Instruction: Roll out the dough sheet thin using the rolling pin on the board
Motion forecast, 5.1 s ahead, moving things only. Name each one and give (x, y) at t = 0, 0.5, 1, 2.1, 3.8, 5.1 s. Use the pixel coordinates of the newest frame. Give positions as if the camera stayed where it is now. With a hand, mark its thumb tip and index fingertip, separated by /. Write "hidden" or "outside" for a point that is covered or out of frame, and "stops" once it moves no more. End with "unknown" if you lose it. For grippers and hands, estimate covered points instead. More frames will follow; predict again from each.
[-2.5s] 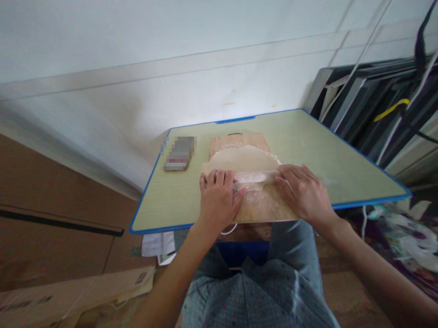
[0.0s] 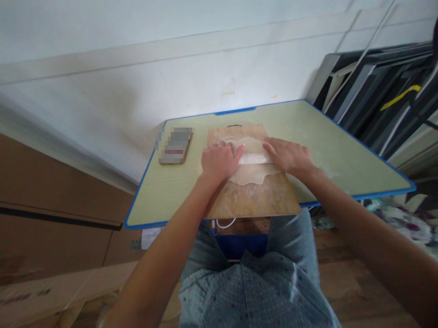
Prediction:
wooden rolling pin: (250, 159) (250, 155) (250, 153) (249, 147) (250, 139) (246, 145)
left hand: (244, 146)/(230, 152) (243, 140)/(230, 148) (242, 136)/(231, 146) (242, 127)/(235, 136) unknown
right hand: (264, 145)/(264, 143) (264, 143)/(263, 143) (264, 138)/(264, 140) (265, 130)/(263, 133) (249, 121)/(247, 125) (249, 137)/(246, 137)

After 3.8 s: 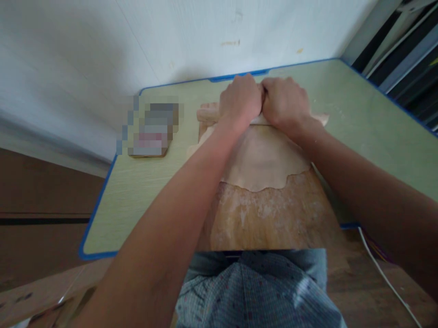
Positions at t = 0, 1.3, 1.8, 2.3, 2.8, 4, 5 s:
wooden rolling pin: (261, 118) (256, 129) (252, 119) (247, 109) (247, 106) (245, 104) (255, 114)
right hand: (264, 89)/(257, 96) (263, 116)/(256, 115) (257, 97)/(254, 106) (250, 92)/(248, 98) (248, 82)/(253, 89) (253, 85)/(251, 89) (278, 103)/(271, 103)

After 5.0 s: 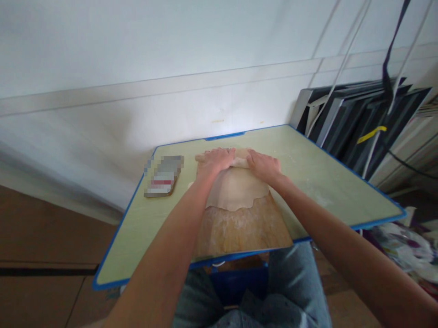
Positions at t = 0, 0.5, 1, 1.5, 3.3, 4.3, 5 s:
wooden rolling pin: (238, 162) (237, 158) (236, 156) (228, 163) (217, 170) (213, 162) (212, 164)
left hand: (235, 148)/(227, 155) (235, 140)/(227, 148) (236, 139)/(229, 151) (212, 167)/(210, 169) (205, 168)/(194, 181) (196, 160)/(189, 170) (194, 163)/(191, 173)
right hand: (250, 157)/(248, 155) (251, 150)/(248, 148) (252, 148)/(249, 147) (250, 147)/(250, 148) (223, 151)/(228, 155) (218, 135)/(224, 138) (220, 141)/(223, 142)

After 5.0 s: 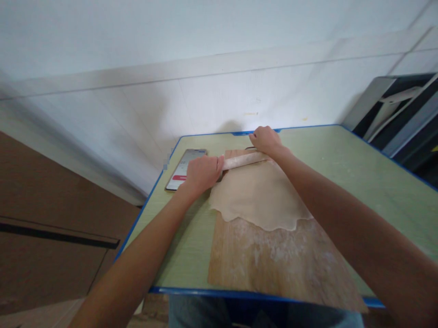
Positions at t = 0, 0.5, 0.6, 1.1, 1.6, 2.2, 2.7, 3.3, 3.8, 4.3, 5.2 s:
wooden rolling pin: (239, 161) (243, 168) (245, 170) (243, 169) (240, 164) (237, 161) (239, 163) (243, 166) (244, 168) stops
left hand: (222, 158)/(214, 169) (232, 164)/(219, 172) (234, 165)/(220, 173) (231, 161)/(219, 173) (229, 159)/(217, 169) (224, 160)/(214, 171) (227, 163)/(217, 172) (230, 165)/(220, 173) (231, 166)/(220, 173) stops
right hand: (252, 135)/(254, 138) (262, 155)/(259, 159) (268, 161)/(265, 165) (265, 157)/(264, 163) (257, 147)/(256, 143) (251, 141)/(252, 141) (254, 147)/(252, 147) (262, 151)/(259, 156) (264, 153)/(261, 157) (267, 160)/(263, 158) (266, 162)/(265, 170)

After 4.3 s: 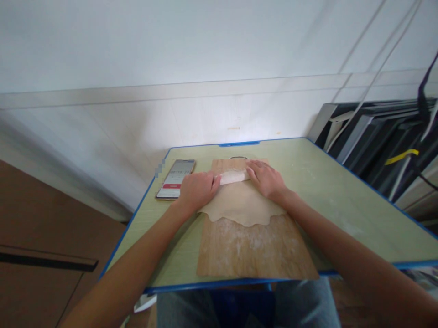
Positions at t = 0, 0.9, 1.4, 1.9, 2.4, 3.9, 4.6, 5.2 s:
right hand: (248, 169)/(245, 167) (246, 170)/(247, 177) (243, 175)/(245, 175) (240, 177)/(243, 172) (240, 179)/(245, 173) stops

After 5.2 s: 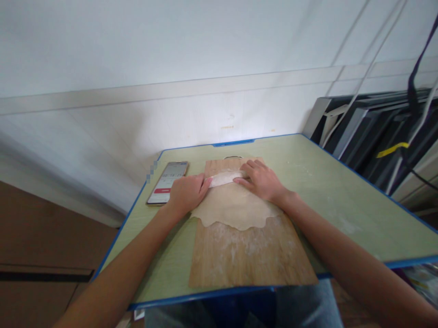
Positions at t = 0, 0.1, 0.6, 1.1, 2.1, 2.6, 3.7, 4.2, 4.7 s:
left hand: (211, 178)/(201, 185) (211, 178)/(201, 186) (211, 178)/(201, 186) (211, 178)/(201, 186) (210, 178)/(201, 187) (214, 184)/(202, 191) (221, 184)/(213, 177) (212, 167)/(206, 172) (218, 184)/(209, 182)
right hand: (235, 179)/(241, 175) (235, 179)/(241, 175) (235, 179)/(241, 175) (235, 179)/(241, 175) (235, 179)/(241, 174) (239, 174)/(244, 178) (235, 168)/(237, 169) (236, 155)/(237, 155) (233, 170)/(233, 169)

